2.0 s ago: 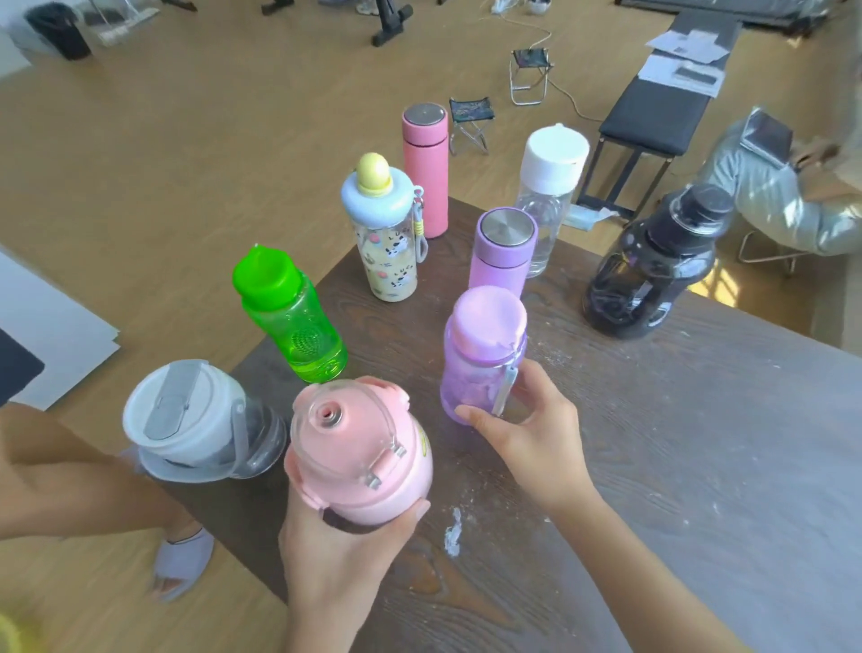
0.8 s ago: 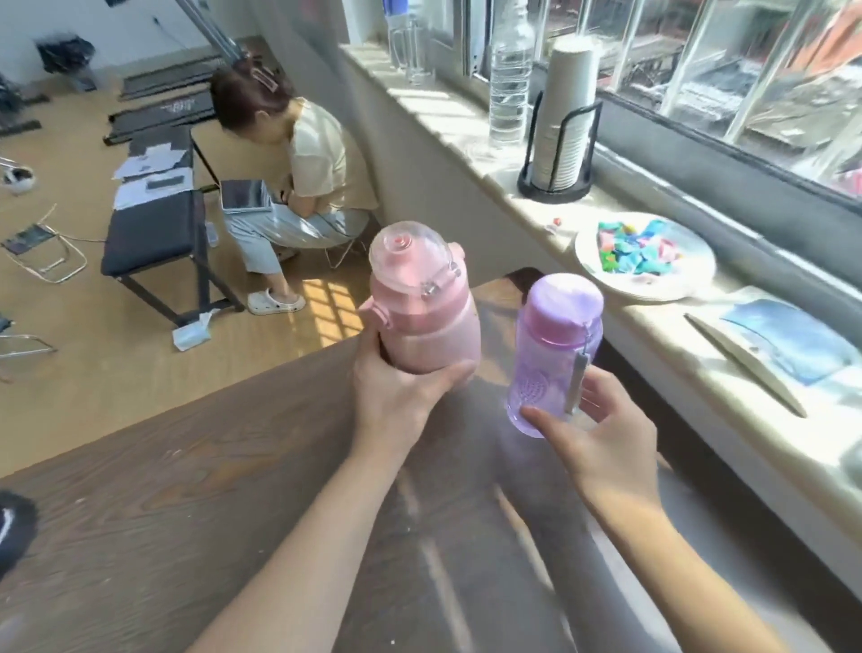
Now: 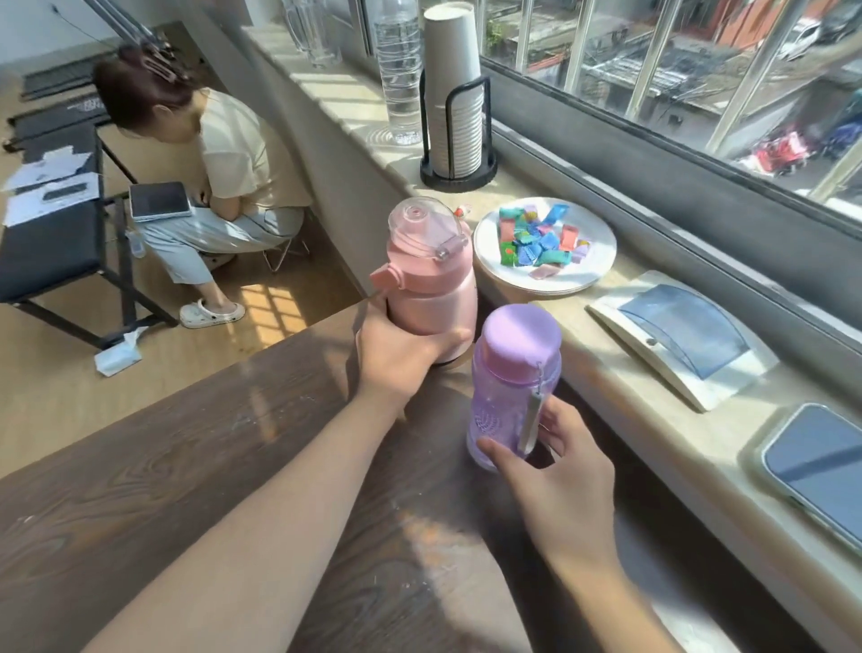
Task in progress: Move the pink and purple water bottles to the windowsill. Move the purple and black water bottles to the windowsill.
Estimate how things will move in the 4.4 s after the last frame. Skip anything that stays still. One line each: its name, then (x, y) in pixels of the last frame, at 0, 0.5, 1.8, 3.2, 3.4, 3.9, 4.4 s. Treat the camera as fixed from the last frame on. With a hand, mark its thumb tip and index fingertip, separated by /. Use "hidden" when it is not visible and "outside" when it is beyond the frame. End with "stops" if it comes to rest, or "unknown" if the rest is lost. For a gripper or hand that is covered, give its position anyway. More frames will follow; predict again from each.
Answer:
purple thermos with steel top: outside outside outside outside outside outside (485, 497)
large black bottle: outside outside outside outside outside (152, 580) (681, 612)
left hand: (465, 327)/(404, 291) (470, 330)/(414, 296) outside outside outside outside (512, 583)/(474, 514)
right hand: (483, 450)/(523, 396) (483, 468)/(541, 405) outside outside outside outside/(221, 548) outside/(701, 628)

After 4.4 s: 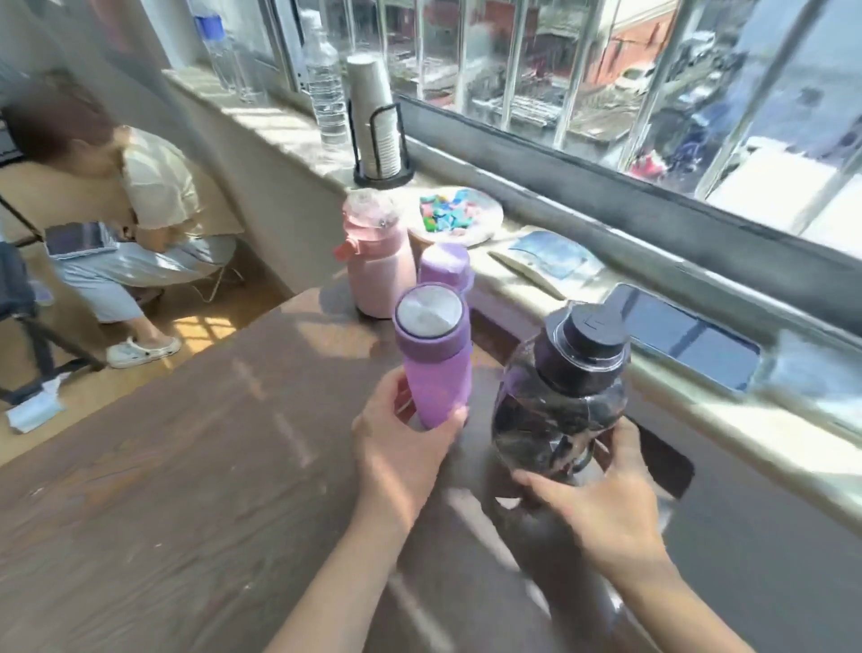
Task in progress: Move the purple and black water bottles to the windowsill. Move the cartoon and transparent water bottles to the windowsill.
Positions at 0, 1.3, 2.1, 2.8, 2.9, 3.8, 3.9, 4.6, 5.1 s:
purple thermos with steel top: (435, 353) (524, 347) (531, 380) stops
large black bottle: (559, 397) (625, 438) (635, 438) hidden hidden hidden hidden hidden hidden
cartoon bottle with blue and yellow lid: hidden hidden hidden hidden hidden hidden hidden outside (148, 322)
clear bottle with white cap: outside outside outside outside outside outside outside outside (274, 353)
left hand: (462, 419)/(431, 379) (538, 402)/(511, 364) (448, 448)/(413, 397) outside outside outside outside outside (226, 368)/(177, 352)
right hand: (512, 484)/(575, 413) (574, 510)/(638, 436) (541, 560)/(593, 515) outside outside outside outside outside (264, 422)/(289, 372)

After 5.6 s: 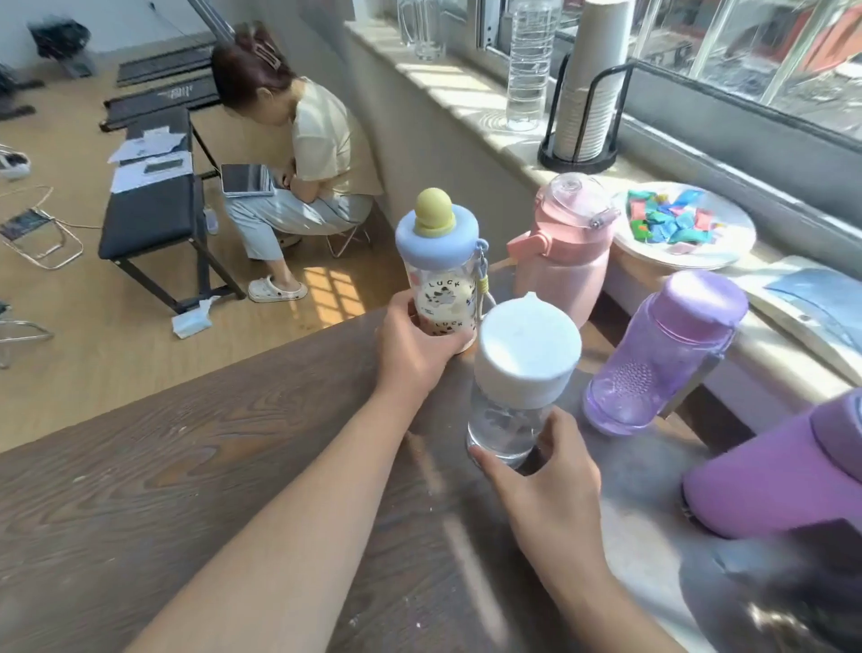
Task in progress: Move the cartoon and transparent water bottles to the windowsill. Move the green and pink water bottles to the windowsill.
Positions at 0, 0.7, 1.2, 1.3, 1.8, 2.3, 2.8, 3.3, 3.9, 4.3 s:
green plastic bottle: outside outside outside outside outside outside outside outside (338, 447) (537, 436)
slim pink thermos with steel top: outside outside outside outside outside outside outside outside (457, 562) outside
left hand: (476, 330)/(430, 299) (341, 419)/(329, 389) outside outside outside outside outside outside (393, 549)/(341, 517) (587, 567)/(529, 496)
right hand: (476, 455)/(517, 409) (407, 540)/(414, 502) outside outside outside outside outside outside (419, 608)/(454, 577) outside

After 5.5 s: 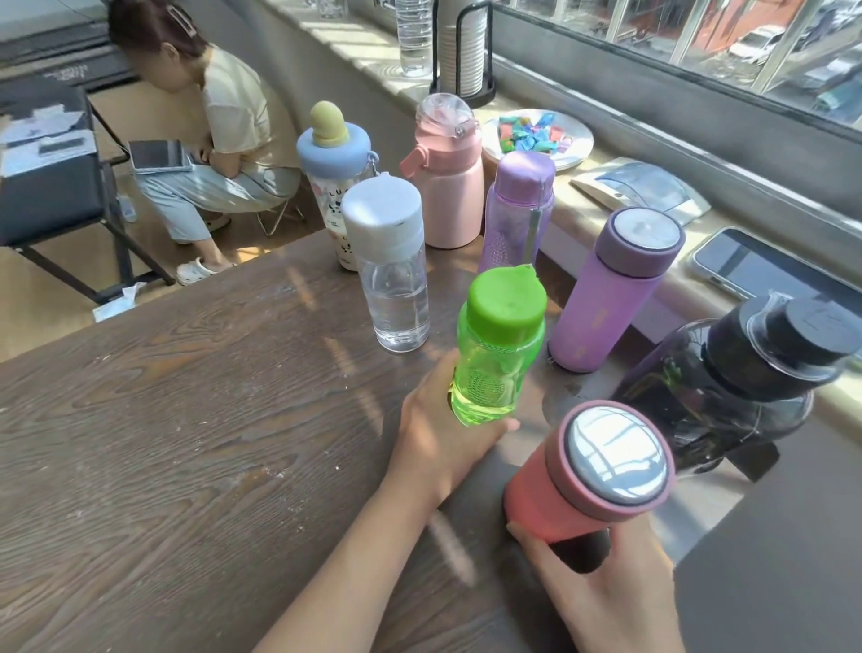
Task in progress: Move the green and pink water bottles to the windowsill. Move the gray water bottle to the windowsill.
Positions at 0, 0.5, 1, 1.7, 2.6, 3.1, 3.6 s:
green plastic bottle: (497, 346) (515, 375) stops
gray jug with white lid and handle: hidden hidden hidden hidden outside outside (187, 240)
left hand: (510, 419)/(478, 361) (407, 427)/(387, 391) (49, 545)/outside outside outside outside (223, 302)/(211, 270)
right hand: (496, 546)/(556, 465) (453, 567)/(445, 588) (65, 554)/(86, 463) outside outside outside (214, 305)/(215, 265)

